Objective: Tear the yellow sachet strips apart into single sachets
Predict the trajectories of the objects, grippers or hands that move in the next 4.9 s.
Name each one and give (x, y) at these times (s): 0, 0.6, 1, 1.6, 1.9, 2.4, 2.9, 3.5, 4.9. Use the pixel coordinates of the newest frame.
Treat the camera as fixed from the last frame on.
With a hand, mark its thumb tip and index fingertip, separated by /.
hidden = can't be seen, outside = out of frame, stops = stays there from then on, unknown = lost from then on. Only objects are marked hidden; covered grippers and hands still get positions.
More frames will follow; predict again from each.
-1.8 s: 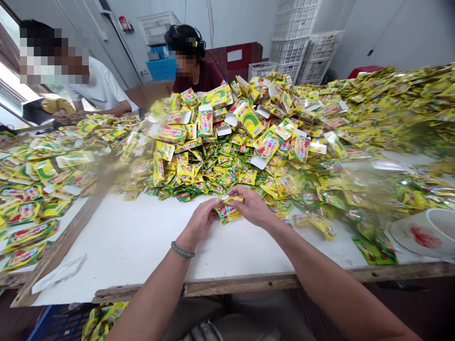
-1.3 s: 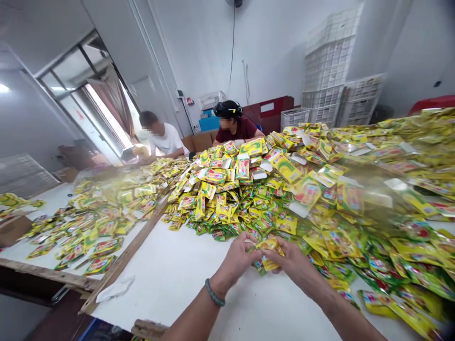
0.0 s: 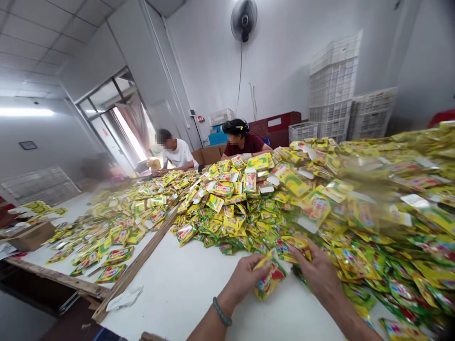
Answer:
small yellow printed carton: (269, 277) (262, 270) (267, 278) (265, 277) (265, 277) (260, 260) (261, 272) (263, 277) hidden
bunch of yellow-green sachets: (295, 249) (287, 252) (285, 256) (280, 253) hidden hidden hidden hidden hidden
left hand: (270, 261)/(272, 263) (265, 262)/(266, 256) (271, 271)/(273, 262) (270, 267)/(272, 258) (271, 267)/(274, 262) (260, 250)/(253, 236) (266, 261)/(258, 249) (268, 264)/(259, 251) (167, 309)/(167, 300)
right hand: (290, 241)/(290, 238) (284, 251)/(285, 253) (281, 256)/(285, 259) (277, 254)/(277, 254) (271, 258)/(272, 270) (271, 253)/(271, 244) (268, 258)/(262, 250) (270, 259)/(266, 257) (283, 255)/(280, 259)

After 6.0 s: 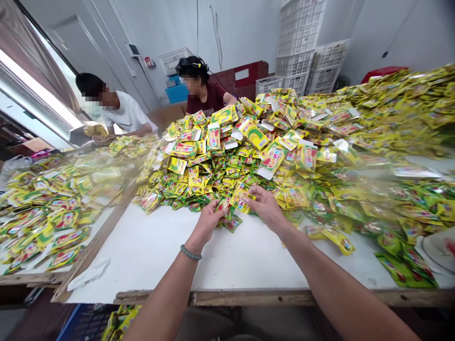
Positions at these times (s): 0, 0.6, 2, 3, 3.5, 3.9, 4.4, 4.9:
small yellow printed carton: hidden hidden (179, 186) (226, 220) (228, 222) (228, 219) (223, 210) (229, 219)
bunch of yellow-green sachets: (243, 200) (232, 213) (237, 212) (244, 206) (246, 206) (251, 198) (250, 193) (246, 201)
left hand: (233, 208)/(229, 204) (233, 207)/(228, 208) (177, 176)/(170, 169) (219, 211)/(215, 206) (220, 200)/(232, 210) (223, 215)/(229, 207) (221, 204)/(221, 200) (231, 216)/(231, 210)
right hand: (241, 197)/(248, 197) (233, 204)/(236, 207) (234, 209)/(236, 209) (238, 208)/(235, 204) (240, 205)/(238, 201) (242, 199)/(244, 198) (247, 192)/(248, 191) (241, 203)/(246, 205)

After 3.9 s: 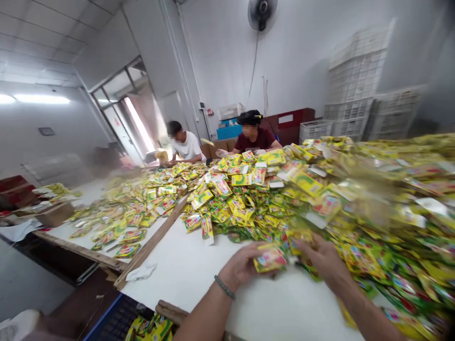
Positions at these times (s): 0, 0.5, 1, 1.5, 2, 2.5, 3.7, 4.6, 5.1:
small yellow printed carton: (270, 259) (265, 246) (272, 259) (269, 260) (267, 255) (267, 251) (265, 259) (259, 258) (232, 273)
bunch of yellow-green sachets: (299, 242) (297, 235) (291, 244) (287, 247) (282, 241) hidden hidden hidden hidden
left hand: (266, 252)/(271, 246) (264, 239)/(263, 235) (275, 255)/(274, 249) (272, 253)/(272, 247) (273, 248)/(272, 245) (271, 245)/(270, 241) (267, 241)/(256, 235) (262, 239)/(254, 235) (244, 255)/(239, 247)
right hand: (288, 240)/(288, 240) (294, 233)/(294, 233) (286, 245)/(291, 248) (285, 253)/(282, 242) (281, 243)/(278, 250) (270, 248)/(272, 250) (273, 245)/(268, 251) (269, 251)/(262, 237) (265, 251)/(259, 248)

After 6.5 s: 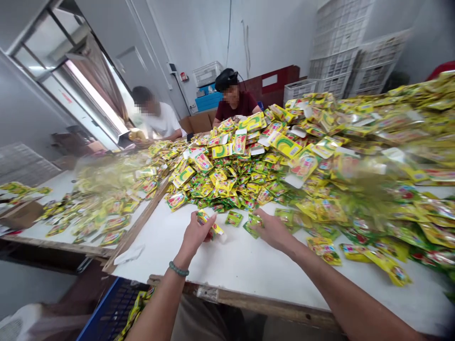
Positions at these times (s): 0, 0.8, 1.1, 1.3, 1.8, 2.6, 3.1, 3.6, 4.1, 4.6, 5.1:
small yellow printed carton: (210, 225) (219, 240) (219, 240) (219, 240) (219, 240) (219, 240) (219, 240) (219, 240) (225, 246) (233, 235) (241, 224)
bunch of yellow-green sachets: (255, 220) (277, 198) (280, 195) (277, 195) (268, 201) (256, 209) (254, 215) (253, 217) (260, 216) (261, 215) (276, 202)
left hand: (214, 213)/(203, 213) (244, 199)/(247, 196) (251, 186)/(254, 186) (256, 196)/(256, 189) (248, 193)/(250, 189) (254, 219)/(253, 212) (250, 210)/(251, 217) (254, 213)/(251, 216) (227, 261)/(240, 232) unknown
right hand: (254, 225)/(252, 216) (276, 200)/(276, 191) (277, 197)/(281, 191) (275, 197)/(277, 192) (267, 203)/(267, 198) (256, 209)/(264, 207) (256, 212)/(262, 212) (252, 211)/(251, 212) (254, 215)/(254, 213) (255, 215)/(256, 211) (266, 201)/(270, 201)

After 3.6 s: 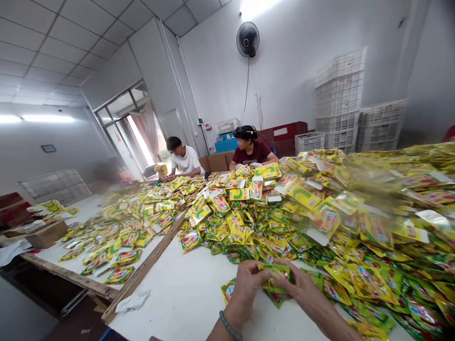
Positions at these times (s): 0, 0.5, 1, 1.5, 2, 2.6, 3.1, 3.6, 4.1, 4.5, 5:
small yellow printed carton: (229, 291) (239, 312) (249, 296) (258, 282) (261, 288) (262, 292) (260, 293) (259, 277) (260, 291) (263, 295) (262, 297)
bunch of yellow-green sachets: (274, 276) (282, 275) (283, 274) (299, 260) (290, 267) (278, 269) hidden hidden hidden hidden hidden
left hand: (276, 271)/(271, 273) (243, 336)/(259, 294) unknown
right hand: (273, 268)/(271, 268) (275, 273)/(274, 270) (276, 273)/(277, 268) (288, 257)/(292, 257) (282, 268)/(284, 266) (277, 267)/(280, 268) (271, 276)/(269, 286) (268, 270)/(266, 268) (269, 275)/(263, 270) (270, 274)/(268, 275) (270, 276)/(264, 276)

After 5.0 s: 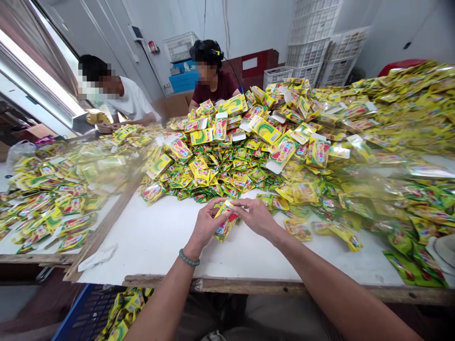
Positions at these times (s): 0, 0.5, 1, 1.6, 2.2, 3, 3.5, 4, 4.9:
small yellow printed carton: (226, 221) (226, 221) (223, 220) (224, 218) (224, 221) (218, 227) hidden hidden hidden
small yellow printed carton: (153, 192) (153, 192) (153, 192) (153, 192) (153, 192) (153, 192) (153, 192) (153, 192) (194, 235)
left hand: (232, 212)/(228, 199) (230, 214)/(228, 198) (225, 208)/(225, 194) (224, 206)/(223, 193) (226, 212)/(225, 196) unknown
right hand: (231, 206)/(226, 207) (233, 208)/(228, 208) (233, 205)/(224, 205) (234, 202)/(226, 205) (235, 208)/(228, 208) (223, 213)/(214, 206) (234, 206)/(231, 199) (239, 217)/(234, 208) (232, 207)/(237, 205)

